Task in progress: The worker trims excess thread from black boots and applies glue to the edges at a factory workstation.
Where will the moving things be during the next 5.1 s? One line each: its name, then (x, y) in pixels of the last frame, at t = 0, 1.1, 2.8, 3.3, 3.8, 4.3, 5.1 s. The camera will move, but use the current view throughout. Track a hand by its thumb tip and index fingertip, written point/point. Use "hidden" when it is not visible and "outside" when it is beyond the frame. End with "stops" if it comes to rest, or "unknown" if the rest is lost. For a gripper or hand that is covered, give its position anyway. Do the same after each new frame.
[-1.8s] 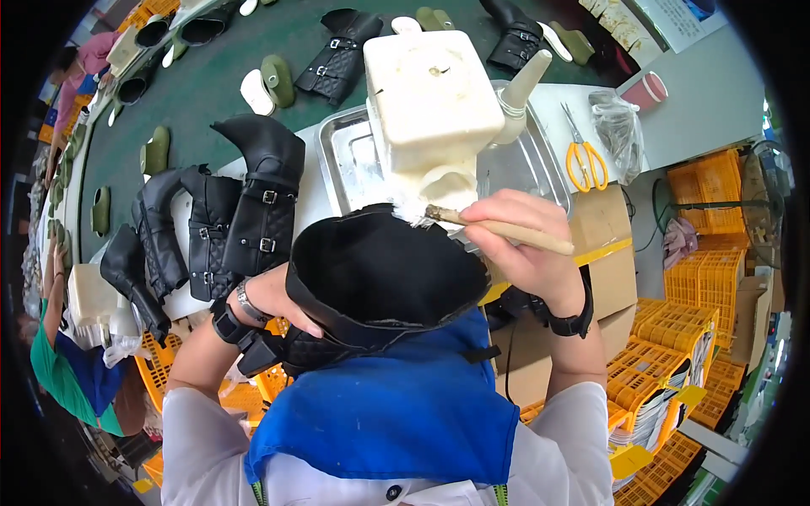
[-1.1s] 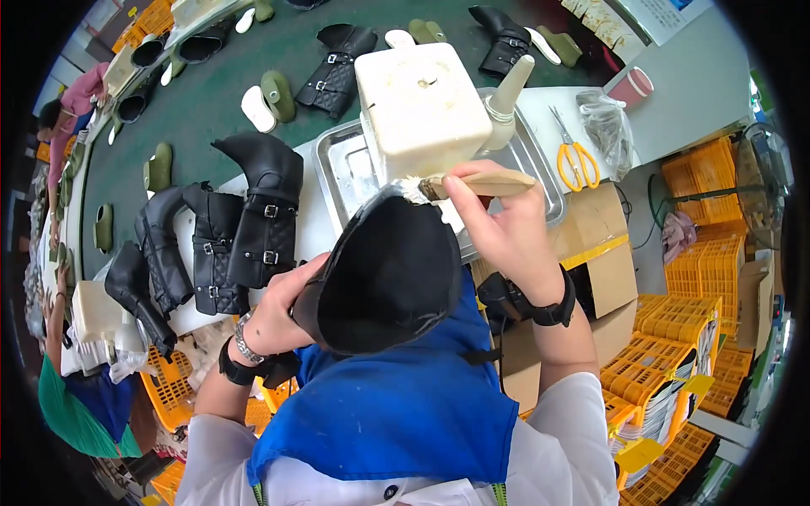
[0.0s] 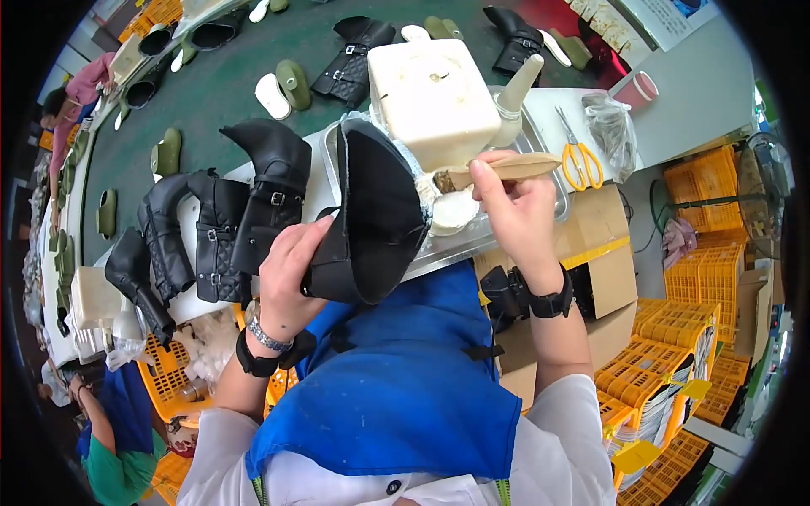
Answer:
wooden glue brush: (491, 172) (463, 197) (517, 183) (397, 243) (421, 250) (432, 230) (547, 173)
black buckled boot upper: (361, 221) (325, 194) (332, 276) (371, 302) (364, 304) (366, 308) (268, 247)
left hand: (336, 268)/(328, 219) (316, 239)/(314, 207) (282, 271)/(302, 268) (359, 262)/(383, 260) (327, 307)/(360, 275) (324, 321)/(343, 273) (198, 257)/(288, 227)
right hand: (472, 169)/(469, 168) (445, 196)/(446, 194) (522, 175)/(505, 173) (380, 254)/(371, 237) (407, 259)/(402, 250) (419, 248)/(418, 241) (558, 168)/(537, 163)

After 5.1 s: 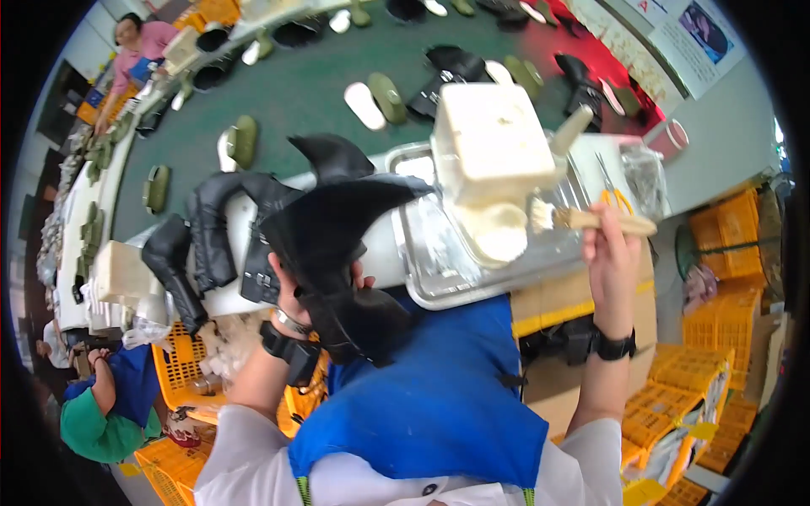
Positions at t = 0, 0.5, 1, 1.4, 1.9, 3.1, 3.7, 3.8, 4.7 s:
wooden glue brush: (592, 220) (586, 241) (555, 241) (456, 237) (484, 219) (541, 254) (565, 277) (566, 279) (584, 244)
black buckled boot upper: (332, 259) (309, 220) (348, 241) (350, 255) (348, 254) (255, 66) (326, 108) (329, 108) (332, 115)
black buckled boot upper: (332, 162) (332, 162) (332, 162) (332, 162) (332, 162) (332, 162) (332, 162) (332, 162) (313, 212)
left hand: (259, 257)/(353, 244) (248, 216)/(325, 209) (289, 224)/(375, 245) (286, 235)/(377, 261) (283, 235)/(372, 263) (260, 127)/(200, 68) (315, 128)/(312, 95) (306, 135)/(313, 106) (340, 219)/(318, 165)
right hand: (602, 217)/(585, 211) (592, 235)/(578, 230) (536, 227)/(545, 210) (464, 241)/(447, 188) (485, 228)/(498, 159) (510, 249)/(518, 191) (554, 259)/(557, 277) (558, 258)/(558, 272) (587, 234)/(582, 232)

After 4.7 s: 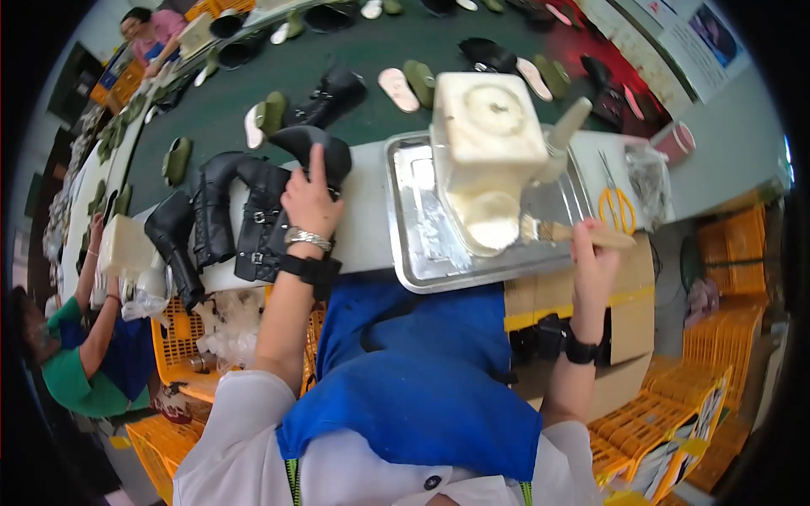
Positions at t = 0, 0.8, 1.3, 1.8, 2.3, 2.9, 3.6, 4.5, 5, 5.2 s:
wooden glue brush: (576, 234) (533, 224) (561, 213) (534, 217) (535, 192) (536, 176) (576, 177) (544, 225) (569, 176) (548, 188)
black buckled boot upper: (310, 190) (350, 227) (407, 281) (412, 279) (423, 253) (420, 272) (380, 207) (358, 158) (423, 216) (419, 201)
left hand: (337, 199)/(318, 146) (296, 272)/(331, 224) (335, 307)/(383, 282) (330, 328)/(380, 271) (369, 312)/(375, 231) (364, 329)/(380, 243) (371, 286)/(345, 188) (364, 250)/(314, 153) (382, 297)/(379, 201) (386, 278)/(364, 193)
right hand: (580, 225)/(575, 222) (526, 217)/(527, 224) (550, 209)/(542, 205) (512, 218)/(511, 216) (516, 187)/(513, 190) (515, 172)/(506, 172) (579, 166)/(565, 166) (531, 226)/(532, 228) (564, 163)/(549, 168) (531, 181)/(526, 182)

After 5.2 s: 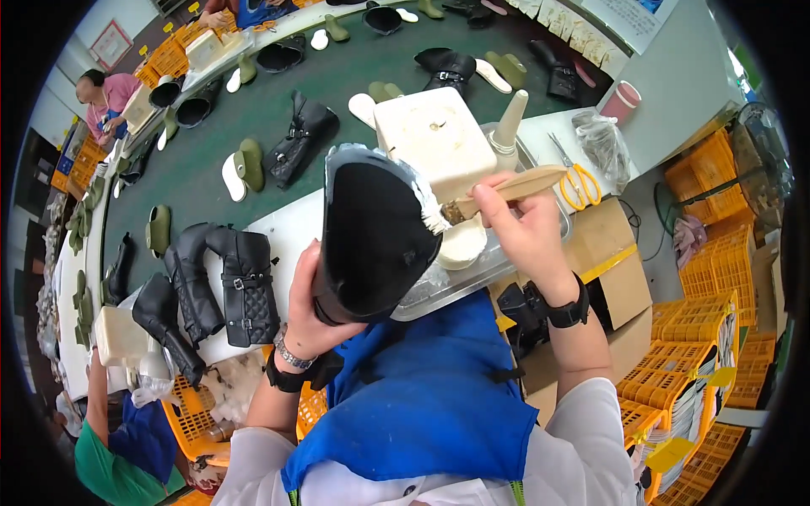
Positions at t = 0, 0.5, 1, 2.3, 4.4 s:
wooden glue brush: (496, 195) (456, 207) (448, 221) (500, 228) (469, 218)
black buckled boot upper: (376, 240) (345, 241) (330, 235) (316, 280) (382, 320)
left hand: (366, 319)/(322, 248) (358, 286)/(346, 260) (342, 277)/(343, 256) (275, 268)/(313, 238) (338, 331)/(375, 278)
right hand: (477, 193)/(473, 194) (436, 207)/(436, 207) (428, 225)/(427, 224) (489, 227)/(492, 230) (450, 229)/(453, 227)

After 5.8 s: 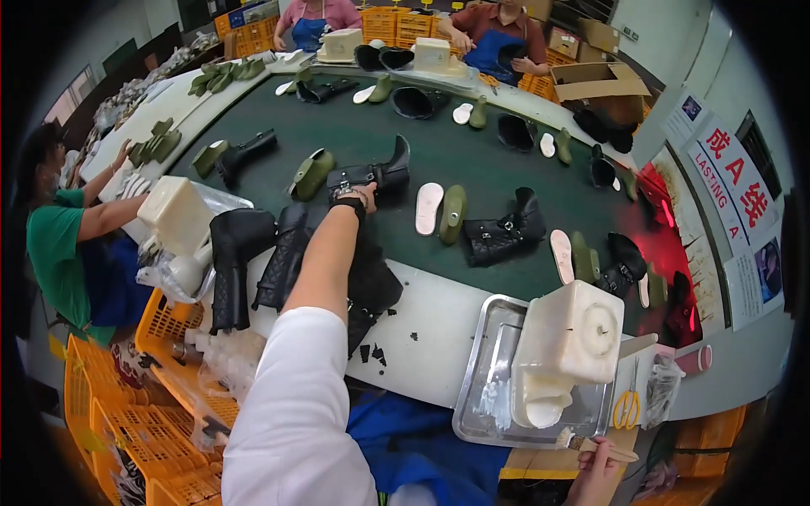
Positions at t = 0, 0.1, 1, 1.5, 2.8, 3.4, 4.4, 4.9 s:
wooden glue brush: (597, 448) (600, 445) (594, 444) (590, 435) (595, 422) (578, 415) (594, 435) (586, 389)
black buckled boot upper: (373, 175) (377, 180) (397, 186) stops
black quilted boot upper: (282, 256) (282, 256) (270, 272) (358, 309) (440, 341) (448, 403) (458, 437) (487, 426)
left hand: (372, 210)/(373, 187) (374, 204)/(375, 182) (298, 278)/(283, 258) (357, 342)/(335, 296) (382, 343)/(434, 288) (407, 402)/(445, 375) (428, 445)/(469, 417) (438, 429)/(488, 420)
right hand: (605, 445)/(596, 440) (600, 444)/(600, 436) (602, 442)/(594, 437) (598, 429)/(589, 426) (595, 415)/(587, 413) (572, 412)/(571, 409) (580, 429)/(582, 421) (575, 387)/(577, 388)

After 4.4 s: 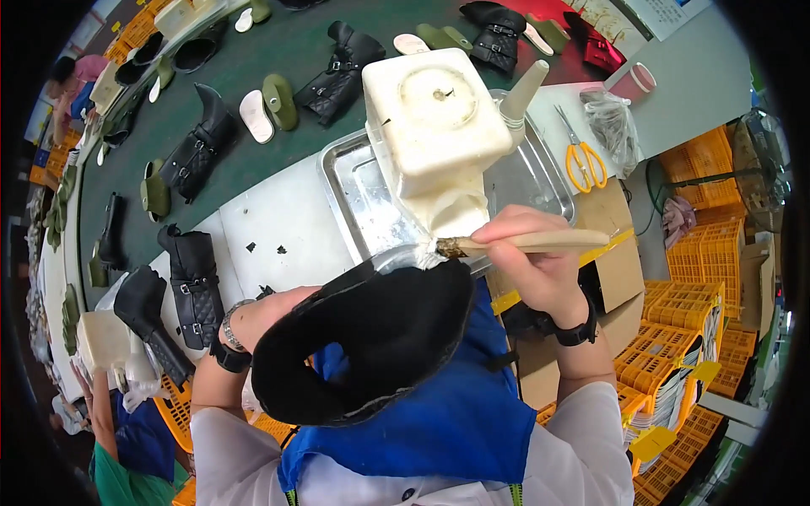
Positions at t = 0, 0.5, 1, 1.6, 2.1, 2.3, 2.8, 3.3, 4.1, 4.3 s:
wooden glue brush: (516, 244) (446, 189) (454, 186) (447, 176) (433, 227) (485, 196) (449, 228) (442, 247) (541, 194) (523, 201)
black quilted boot upper: (361, 335) (364, 311) (357, 277) (356, 288) (317, 244) (321, 224) (201, 260) (200, 261) (332, 234) (357, 239)
left hand: (334, 367)/(360, 304) (325, 346)/(348, 310) (331, 325)/(349, 287) (331, 333)/(349, 290) (313, 294)/(304, 241) (321, 285)/(273, 220) (178, 242)/(202, 211) (134, 295)/(196, 208) (350, 302)/(307, 231) (367, 311)/(326, 238)
right hand: (487, 246)/(480, 235) (420, 199)/(431, 196) (428, 194)/(438, 192) (420, 184)/(422, 179) (412, 230)/(413, 224) (466, 197)/(460, 198) (436, 234)/(432, 228) (433, 253)/(431, 250) (536, 188)/(521, 195) (514, 192)/(497, 187)

